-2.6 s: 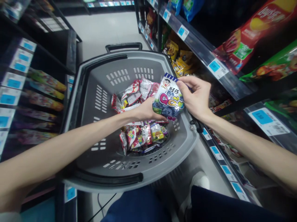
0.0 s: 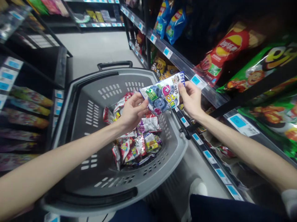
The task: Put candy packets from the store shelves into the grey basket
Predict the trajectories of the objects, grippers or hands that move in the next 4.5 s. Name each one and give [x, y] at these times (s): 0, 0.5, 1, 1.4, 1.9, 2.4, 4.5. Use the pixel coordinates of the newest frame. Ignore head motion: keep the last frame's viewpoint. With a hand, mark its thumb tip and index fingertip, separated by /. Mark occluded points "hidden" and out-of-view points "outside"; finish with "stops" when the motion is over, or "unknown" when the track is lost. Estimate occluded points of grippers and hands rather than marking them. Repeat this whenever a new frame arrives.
blue blueberry QQ candy packet: [164, 94] [163, 100] [197, 136] [230, 173] [247, 172] hidden [243, 168]
left hand: [150, 101]/[149, 97] [151, 104]/[154, 97] [171, 140]/[170, 142] [171, 154]/[170, 159] [171, 151]/[167, 158] [170, 151]/[166, 157] [144, 134]/[150, 133]
right hand: [180, 83]/[175, 89] [173, 90]/[167, 96] [206, 133]/[207, 125] [238, 174]/[238, 170] [252, 172]/[247, 168] unknown

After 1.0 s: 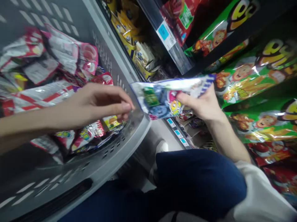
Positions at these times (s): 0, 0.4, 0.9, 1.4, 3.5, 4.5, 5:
blue blueberry QQ candy packet: [169, 97] [188, 132] [194, 128] hidden [194, 126] stops
red strawberry QQ candy packet: [103, 82] [103, 82] [103, 82] [103, 82] [103, 82] [88, 92] [82, 95]
left hand: [134, 110]/[133, 113] [136, 128]/[135, 133] [137, 124]/[133, 132] [135, 125]/[131, 132] [98, 111]/[108, 108] [105, 105]/[118, 105] [97, 101]/[105, 99]
right hand: [177, 97]/[176, 90] [191, 131]/[191, 128] [196, 127]/[194, 125] unknown

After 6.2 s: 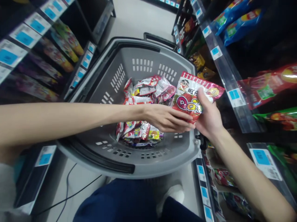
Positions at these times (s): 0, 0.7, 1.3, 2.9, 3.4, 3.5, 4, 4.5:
red strawberry QQ candy packet: [194, 99] [192, 103] [192, 102] [190, 101] [186, 100] [189, 101] [197, 110] [191, 96]
left hand: [174, 128]/[185, 138] [170, 139]/[172, 147] [172, 140]/[168, 147] [172, 131]/[183, 140] [175, 123]/[187, 130] [176, 125]/[187, 133] [177, 133]/[190, 147] [176, 124]/[192, 133]
right hand: [200, 86]/[189, 85] [197, 88]/[187, 86] [203, 88]/[187, 87] [196, 88]/[188, 93] [210, 83]/[194, 95] [206, 86]/[193, 96] [189, 94]/[186, 99] [199, 92]/[200, 100]

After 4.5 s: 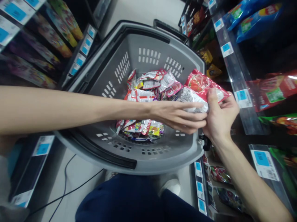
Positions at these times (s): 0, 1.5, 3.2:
red strawberry QQ candy packet: [200, 94] [195, 97] [178, 74]
left hand: [183, 122]/[200, 131] [180, 122]/[192, 133] [176, 58]/[177, 70]
right hand: [213, 89]/[211, 99] [207, 91]/[211, 102] [187, 89]/[193, 70]

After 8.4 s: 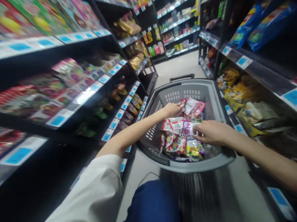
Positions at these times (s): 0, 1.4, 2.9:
red and white candy packet: [180, 106] [180, 106] [191, 117]
left hand: [179, 113]/[180, 111] [173, 127]/[175, 128] [192, 106]/[191, 105]
right hand: [197, 135]/[200, 136] [196, 139]/[199, 136] [193, 127]/[193, 116]

